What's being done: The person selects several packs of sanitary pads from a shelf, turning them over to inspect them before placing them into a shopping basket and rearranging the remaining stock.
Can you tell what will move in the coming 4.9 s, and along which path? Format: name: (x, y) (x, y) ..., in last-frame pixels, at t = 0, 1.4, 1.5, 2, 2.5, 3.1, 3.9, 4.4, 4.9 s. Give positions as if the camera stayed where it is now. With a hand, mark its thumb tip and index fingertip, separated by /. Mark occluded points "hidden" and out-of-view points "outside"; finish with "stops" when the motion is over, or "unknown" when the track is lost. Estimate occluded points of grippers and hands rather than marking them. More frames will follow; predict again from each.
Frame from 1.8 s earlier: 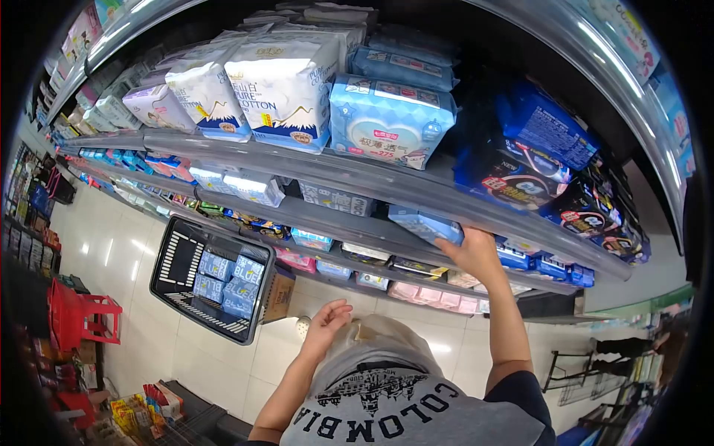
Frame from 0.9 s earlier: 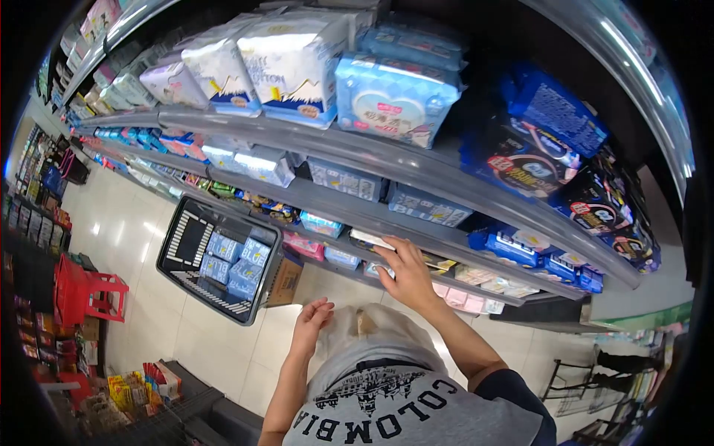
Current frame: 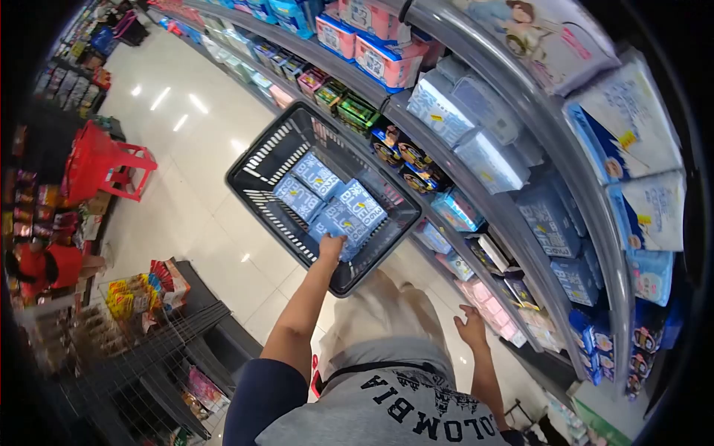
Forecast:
blue sanitary pad pack: (340, 230) (462, 275) (491, 278) (550, 245) (551, 241) (548, 243) (543, 241) (540, 230) (540, 221)
left hand: (345, 236)/(332, 232) (437, 286)/(433, 261) (466, 291)/(465, 264) (536, 249)/(542, 209) (547, 241)/(560, 216) (538, 240)/(555, 214) (535, 250)/(528, 218) (561, 175)/(556, 167) unknown
right hand: (456, 320)/(462, 306) (493, 322)/(509, 290) (505, 321)/(522, 289) (553, 283)/(574, 271) (552, 271)/(572, 264) (551, 274)/(577, 266) (551, 248)/(569, 223) (565, 241)/(578, 219) unknown

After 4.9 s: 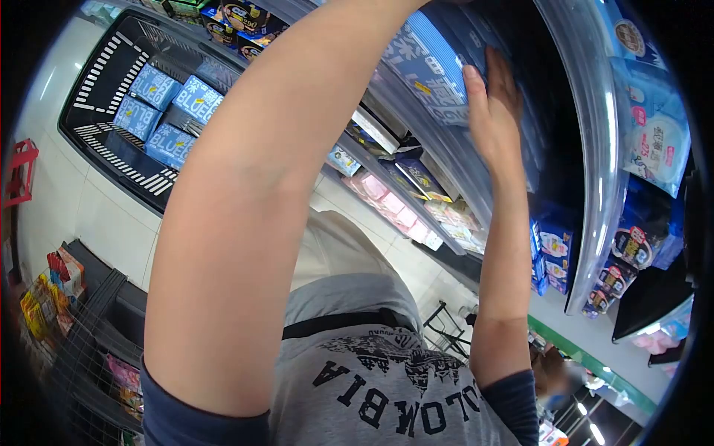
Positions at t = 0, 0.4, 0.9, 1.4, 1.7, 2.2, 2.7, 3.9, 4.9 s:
blue sanitary pad pack: (437, 73) (437, 72) (455, 88) (425, 55) (428, 59) (423, 60) (430, 84) (402, 47) (412, 77)

